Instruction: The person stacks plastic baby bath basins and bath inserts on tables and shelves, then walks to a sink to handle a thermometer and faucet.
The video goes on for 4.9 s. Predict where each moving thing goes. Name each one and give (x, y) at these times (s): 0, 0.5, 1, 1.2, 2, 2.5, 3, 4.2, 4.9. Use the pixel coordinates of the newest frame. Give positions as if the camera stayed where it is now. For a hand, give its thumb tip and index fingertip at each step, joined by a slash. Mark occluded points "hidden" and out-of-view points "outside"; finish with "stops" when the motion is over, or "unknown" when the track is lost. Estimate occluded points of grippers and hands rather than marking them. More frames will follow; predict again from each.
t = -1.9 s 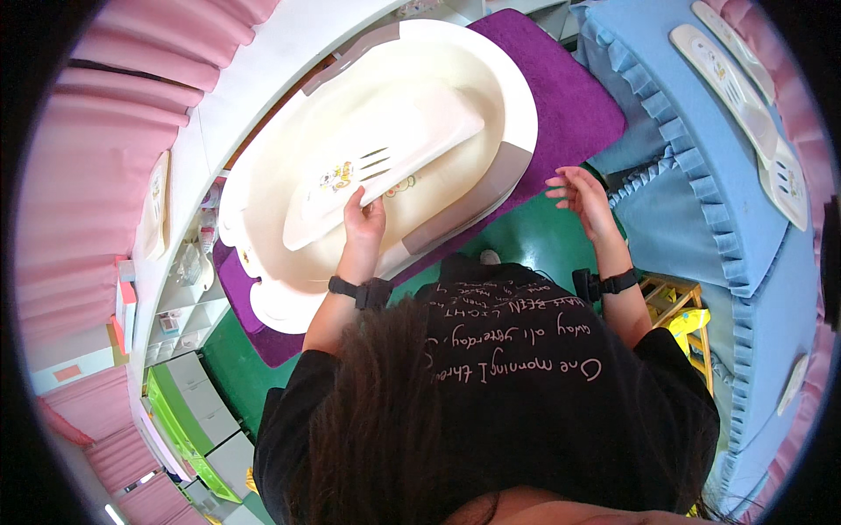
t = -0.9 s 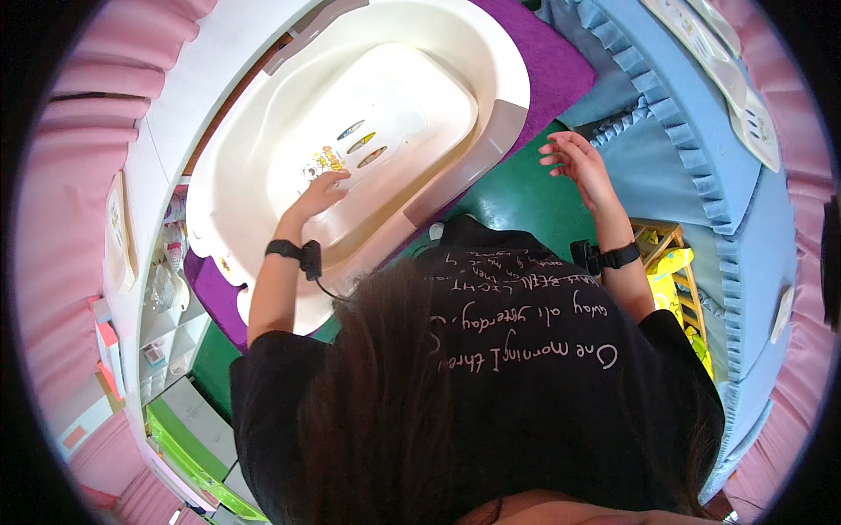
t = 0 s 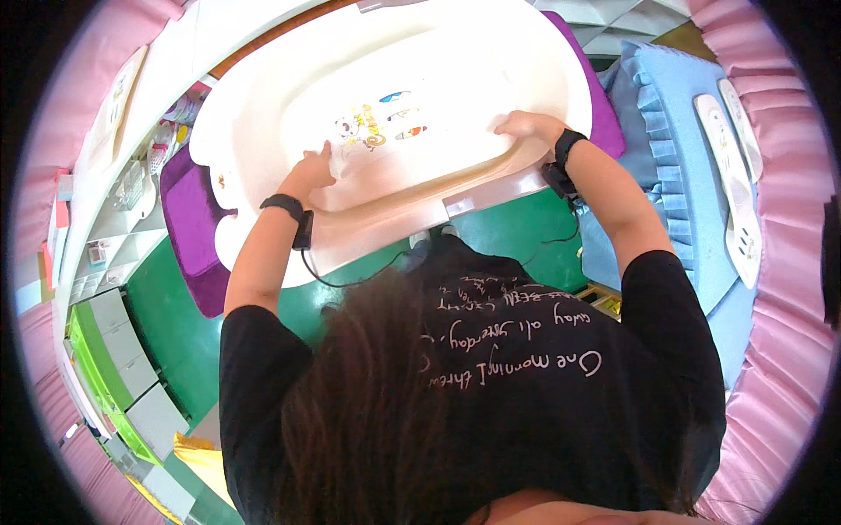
cream plastic baby bath insert: (405, 115) (409, 114) (397, 124) (405, 121) (389, 109) stops
cream plastic baby bath insert: (724, 155) (724, 155) (724, 155) (724, 155) (724, 155) (724, 155) (724, 155) (719, 135) (426, 84)
left hand: (330, 183)/(326, 140) (329, 164)/(317, 138) (317, 157)/(300, 155) (319, 153)/(311, 154) (384, 123)/(396, 117) (634, 150)/(640, 153) (677, 137)/(676, 139) (697, 117)/(696, 115) (352, 151)/(354, 133)
right hand: (494, 131)/(495, 137) (505, 111)/(498, 119) (505, 102)/(504, 121) (508, 100)/(499, 112) (609, 199)/(608, 188) (681, 292)/(682, 279) (669, 302)/(673, 292) (720, 252)/(719, 239) (593, 119)/(591, 101)

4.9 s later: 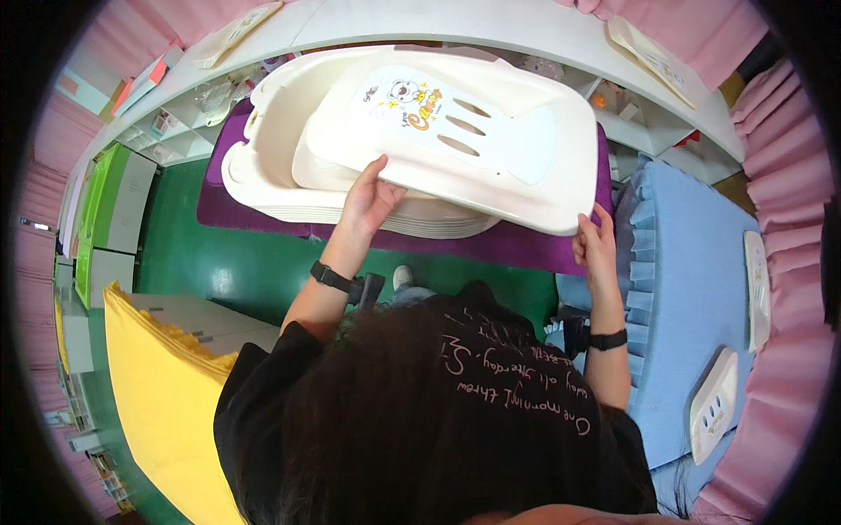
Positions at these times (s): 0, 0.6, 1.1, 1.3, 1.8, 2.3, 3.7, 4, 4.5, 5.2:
cream plastic baby bath insert: (457, 135) (387, 136) (404, 136) stops
cream plastic baby bath insert: (714, 407) (714, 407) (714, 407) (714, 407) (714, 407) (714, 407) (669, 285) (662, 289) (676, 300) (685, 325)
left hand: (382, 157)/(393, 147) (331, 157)/(340, 156) (336, 152)/(357, 154) (390, 153)/(405, 156) (586, 175)/(594, 182) (685, 304)/(683, 311) (699, 183)/(698, 180) (657, 220)/(653, 221) (639, 305)/(635, 301) (672, 353)/(677, 309)
right hand: (580, 215)/(589, 205) (476, 162)/(481, 167) (505, 170)/(503, 170) (543, 210)/(538, 205) (625, 390)/(621, 385) (603, 439)/(604, 438) (682, 400)/(678, 397) (699, 349)/(695, 352) (686, 349)/(677, 350) (693, 373)/(685, 365)

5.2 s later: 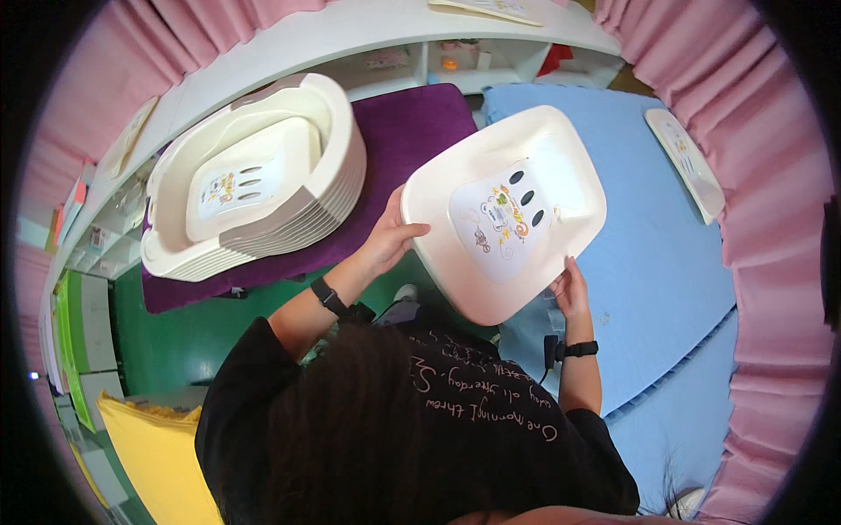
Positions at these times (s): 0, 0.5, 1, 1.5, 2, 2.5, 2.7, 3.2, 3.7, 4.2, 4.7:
cream plastic baby bath insert: (507, 210) (342, 189) (220, 185) (234, 181) (249, 185) stops
left hand: (426, 229)/(417, 185) (224, 191)/(235, 162) (144, 190)/(160, 180) (164, 182)/(178, 182) (177, 189)/(185, 192) (199, 227)/(209, 223) (210, 243)/(217, 240) (186, 257)/(190, 249) (140, 265)/(143, 258) (108, 228)/(110, 224) (123, 194)/(125, 194)
right hand: (567, 258)/(553, 255) (472, 216)/(455, 219) (267, 194)/(261, 217) (248, 188)/(246, 204) (248, 210)/(246, 218) (235, 214)/(236, 220) (238, 217)/(239, 222) (240, 219)/(239, 224) (255, 207)/(257, 214) (287, 210)/(290, 215) (236, 244)/(238, 247)

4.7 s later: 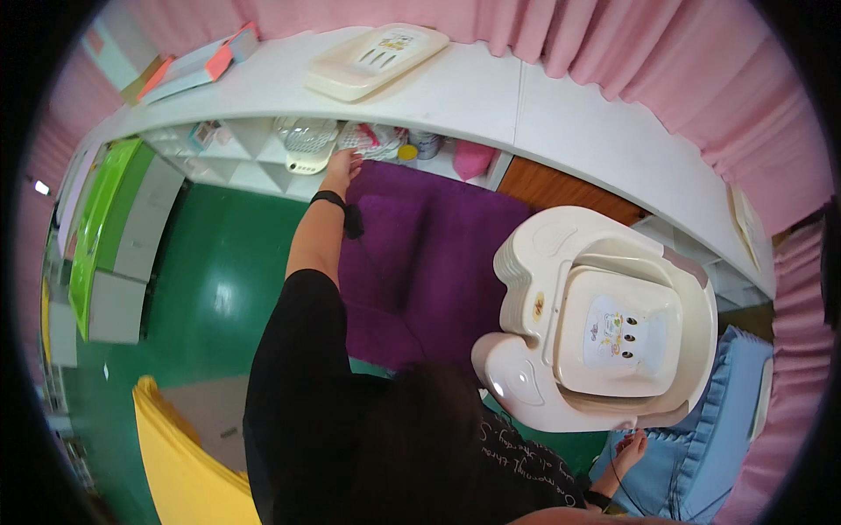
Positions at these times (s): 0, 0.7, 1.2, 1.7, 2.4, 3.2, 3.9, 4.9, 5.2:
cream plastic baby bath insert: (377, 60) (382, 63) (382, 84) (457, 147) (627, 346) (622, 315) (616, 335) (621, 325) (621, 325)
left hand: (355, 148)/(358, 149) (342, 90)/(348, 90) (310, 105)/(313, 110) (317, 152)/(335, 137) (610, 327)/(615, 307) (590, 272)/(602, 238) (562, 323)/(561, 318) (590, 377)/(596, 370) (610, 407)/(621, 400)
right hand: (641, 430)/(637, 430) (596, 413)/(601, 409) (590, 403)/(590, 401) (590, 416)/(589, 410) (667, 430)/(683, 416) (696, 391)/(698, 379) (639, 389)/(632, 383) (626, 475)/(621, 468) (625, 512)/(624, 505)

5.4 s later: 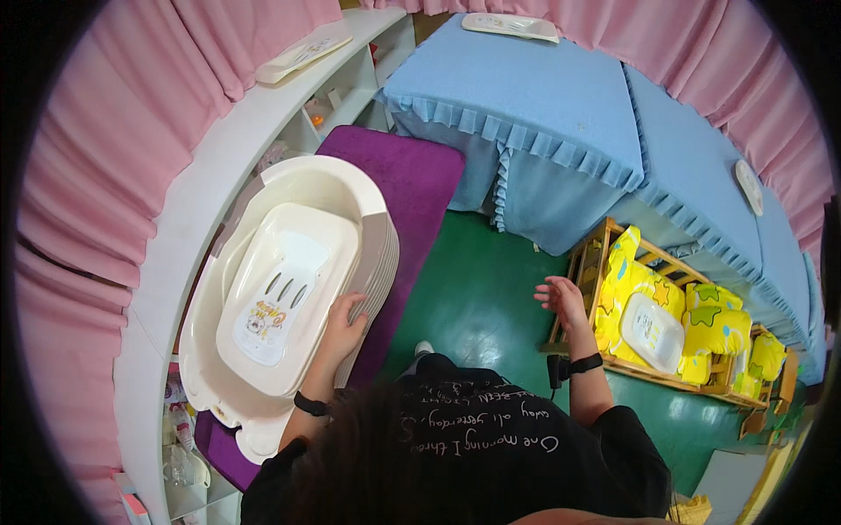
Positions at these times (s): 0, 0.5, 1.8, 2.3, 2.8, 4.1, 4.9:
cream plastic baby bath insert: (511, 26) (511, 26) (515, 32) (503, 35) (431, 38) (274, 306) (281, 296)
left hand: (363, 315)/(362, 299) (391, 184)/(394, 173) (399, 141)/(396, 146) (399, 134)/(397, 136) (394, 155)/(392, 153) (254, 398)/(252, 392) (269, 386)/(265, 382)
right hand: (556, 279)/(547, 278) (549, 175)/(541, 178) (514, 38)/(510, 43) (512, 35)/(507, 38) (454, 36)/(449, 40) (300, 322)/(306, 340) (343, 167)/(332, 182)

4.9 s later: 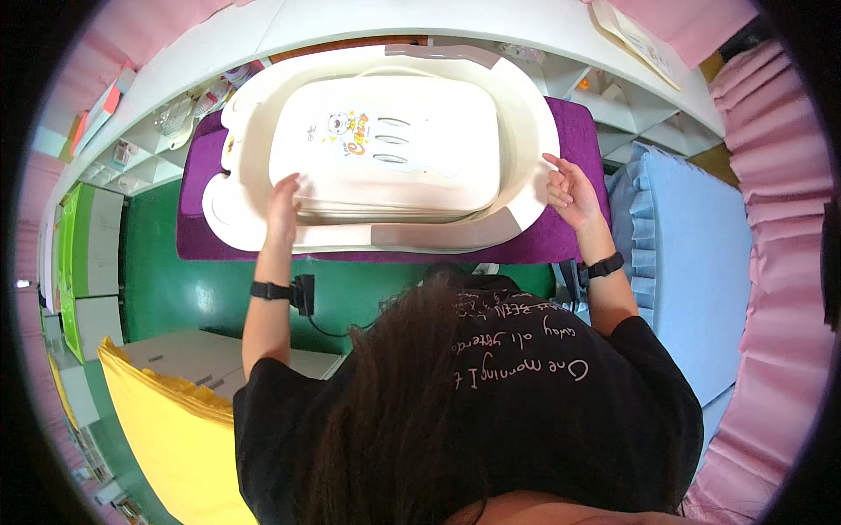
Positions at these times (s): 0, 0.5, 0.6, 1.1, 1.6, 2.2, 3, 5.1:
cream plastic baby bath insert: (635, 42) (635, 42) (635, 42) (635, 42) (623, 44) (600, 44) (413, 126) (360, 257)
left hand: (295, 184)/(298, 173) (438, 205)/(441, 191) (463, 203)/(464, 188) (515, 204)/(505, 178) (505, 215)/(506, 187) (540, 194)/(527, 172) (387, 227)/(367, 207) (439, 443)/(431, 440)
right hand: (564, 164)/(543, 158) (624, 126)/(611, 119) (631, 112)/(620, 106) (624, 55)/(618, 54) (622, 49)/(617, 47) (635, 69)/(630, 65) (515, 87)/(493, 89) (380, 386)/(369, 390)

